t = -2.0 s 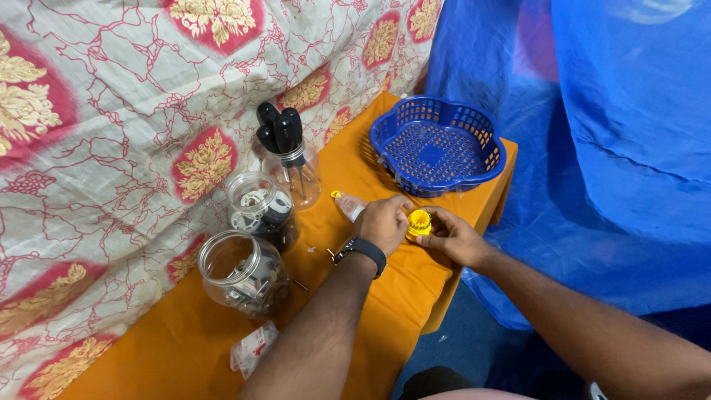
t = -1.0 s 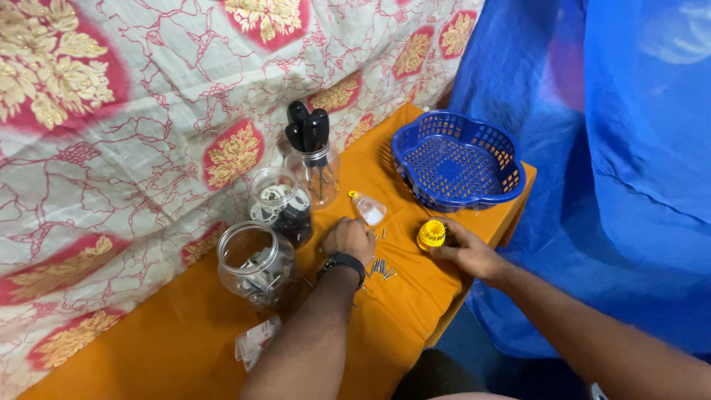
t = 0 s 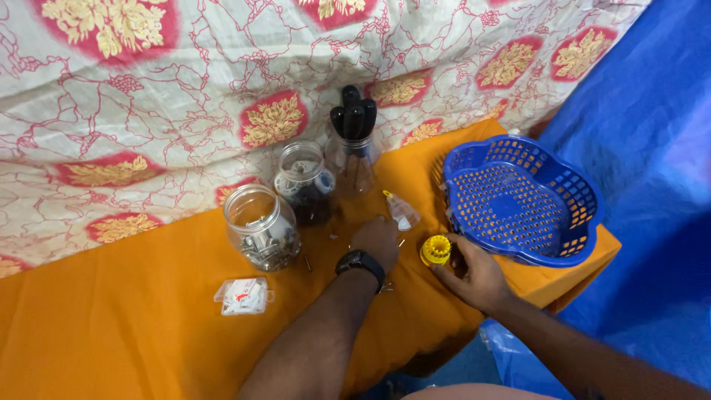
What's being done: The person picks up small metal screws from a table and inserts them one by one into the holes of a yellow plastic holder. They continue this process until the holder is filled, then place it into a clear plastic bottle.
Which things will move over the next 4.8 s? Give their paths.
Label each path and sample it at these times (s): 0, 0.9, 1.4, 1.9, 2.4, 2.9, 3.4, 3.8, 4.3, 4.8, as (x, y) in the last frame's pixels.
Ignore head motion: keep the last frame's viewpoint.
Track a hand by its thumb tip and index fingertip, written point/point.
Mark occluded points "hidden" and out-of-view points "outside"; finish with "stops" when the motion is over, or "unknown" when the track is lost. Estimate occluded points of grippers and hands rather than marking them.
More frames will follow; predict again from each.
yellow plastic holder: (435, 250) (437, 245) (437, 247) (445, 245) (454, 218) (445, 210) (419, 189) (383, 206) (372, 212) (373, 207)
small metal screw: hidden hidden hidden hidden (442, 205) (450, 191) hidden hidden hidden hidden
left hand: (391, 235)/(391, 231) (380, 233)/(379, 231) (371, 238)/(369, 233) (397, 225)/(396, 221) (433, 215)/(435, 201) (448, 204)/(440, 184) (429, 220)/(418, 175) (397, 224)/(372, 191) (389, 228)/(356, 200) (395, 221)/(378, 192)
right hand: (435, 269)/(441, 239) (437, 262)/(445, 236) (438, 264)/(444, 235) (445, 264)/(447, 234) (456, 242)/(455, 206) (446, 236)/(441, 199) (435, 213)/(426, 177) (415, 249)/(405, 236) (410, 251)/(413, 243) (408, 252)/(415, 246)

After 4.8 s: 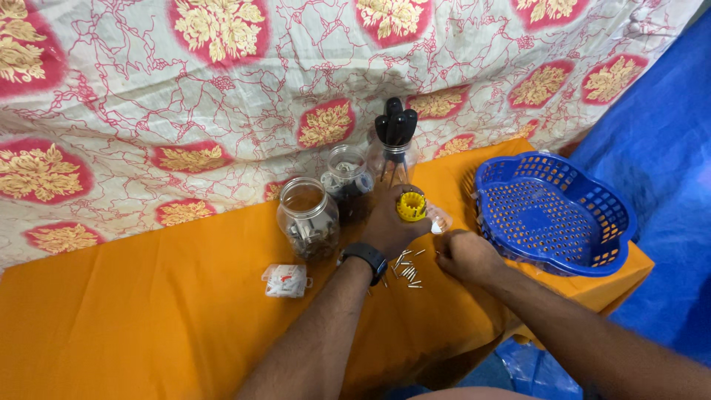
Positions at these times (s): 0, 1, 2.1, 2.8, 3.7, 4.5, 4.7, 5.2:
yellow plastic holder: (411, 207) (413, 208) (402, 216) (400, 210) (413, 199) (385, 197) (383, 200) (376, 205)
small metal screw: (434, 240) (431, 208) hidden hidden hidden hidden hidden hidden
left hand: (430, 222)/(418, 194) (433, 225)/(416, 197) (412, 234)/(399, 206) (419, 227)/(397, 198) (429, 217)/(406, 188) (403, 209)/(387, 186) (397, 215)/(385, 187) (386, 224)/(382, 193)
right hand: (440, 258)/(447, 254) (444, 209)/(437, 204) (428, 262)/(422, 254) (438, 262)/(445, 258) (442, 198)/(442, 195) (421, 243)/(419, 240) (413, 260)/(408, 249) (404, 260)/(407, 250)

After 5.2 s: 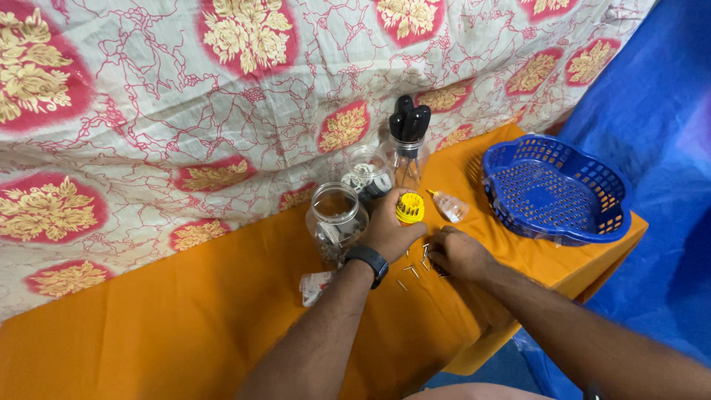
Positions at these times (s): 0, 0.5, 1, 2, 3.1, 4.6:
yellow plastic holder: (409, 208) (407, 212) (416, 215) (408, 219) (407, 222) (403, 231)
left hand: (423, 225)/(413, 195) (418, 229)/(414, 202) (426, 232)/(424, 204) (421, 238)/(413, 209) (419, 239)/(411, 209) (415, 248)/(408, 221)
right hand: (432, 258)/(433, 248) (443, 218)/(437, 215) (438, 212)/(437, 207) (435, 258)/(428, 249) (441, 235)/(439, 234) (435, 273)/(433, 260)

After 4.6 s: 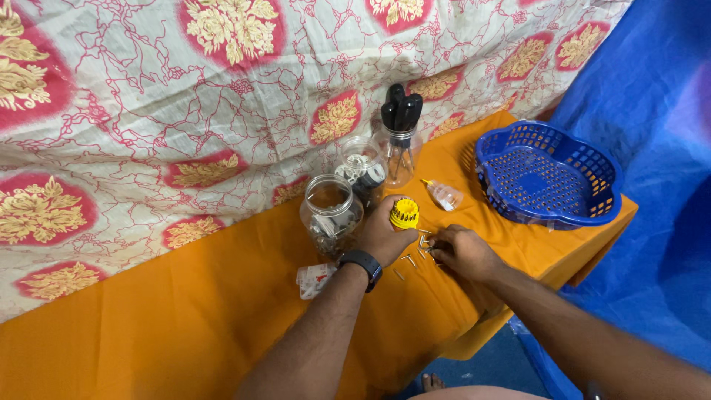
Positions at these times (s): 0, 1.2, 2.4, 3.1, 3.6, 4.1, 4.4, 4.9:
small metal screw: hidden hidden hidden hidden (438, 229) (427, 209) (429, 210) hidden
right hand: (435, 254)/(432, 242) (433, 212)/(437, 207) (436, 261)/(435, 250) (436, 257)/(436, 244) (445, 235)/(441, 230) (438, 209)/(434, 204) (437, 212)/(433, 203) (445, 235)/(444, 233)

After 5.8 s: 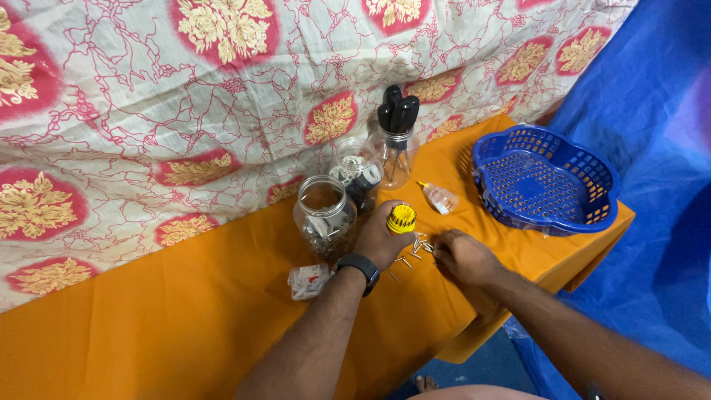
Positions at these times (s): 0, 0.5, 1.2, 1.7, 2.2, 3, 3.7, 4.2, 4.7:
yellow plastic holder: (401, 219) (402, 220) (402, 221) (402, 220) (410, 221) (415, 225) (415, 225) (406, 224) (407, 224)
left hand: (415, 236)/(405, 209) (415, 236)/(407, 209) (414, 236)/(407, 211) (414, 237)/(407, 210) (422, 240)/(416, 213) (425, 243)/(425, 216) (426, 242)/(425, 212) (418, 242)/(410, 214) (419, 241)/(409, 214)
right hand: (436, 254)/(439, 252) (440, 250)/(438, 246) (427, 260)/(433, 253) (434, 250)/(439, 245) (438, 208)/(431, 204) (429, 211)/(426, 204) (426, 209)/(425, 202) (434, 249)/(437, 243) (434, 253)/(442, 253)

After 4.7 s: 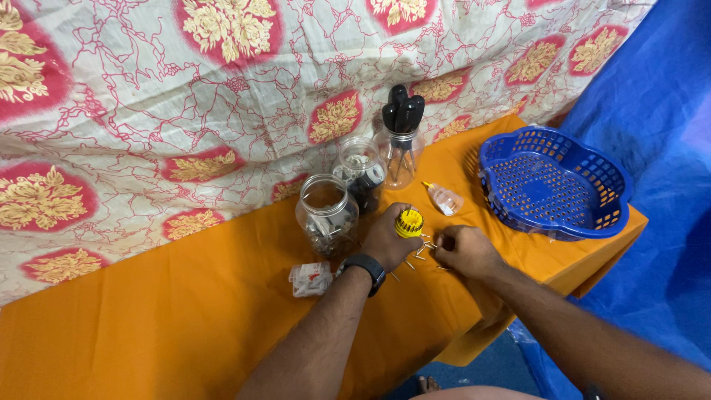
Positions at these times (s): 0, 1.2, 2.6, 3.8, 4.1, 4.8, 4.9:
right hand: (437, 253)/(445, 253) (426, 206)/(423, 204) (434, 209)/(430, 210) (430, 207)/(428, 202) (424, 209)/(424, 204) (427, 231)/(424, 227) (427, 242)/(425, 238)

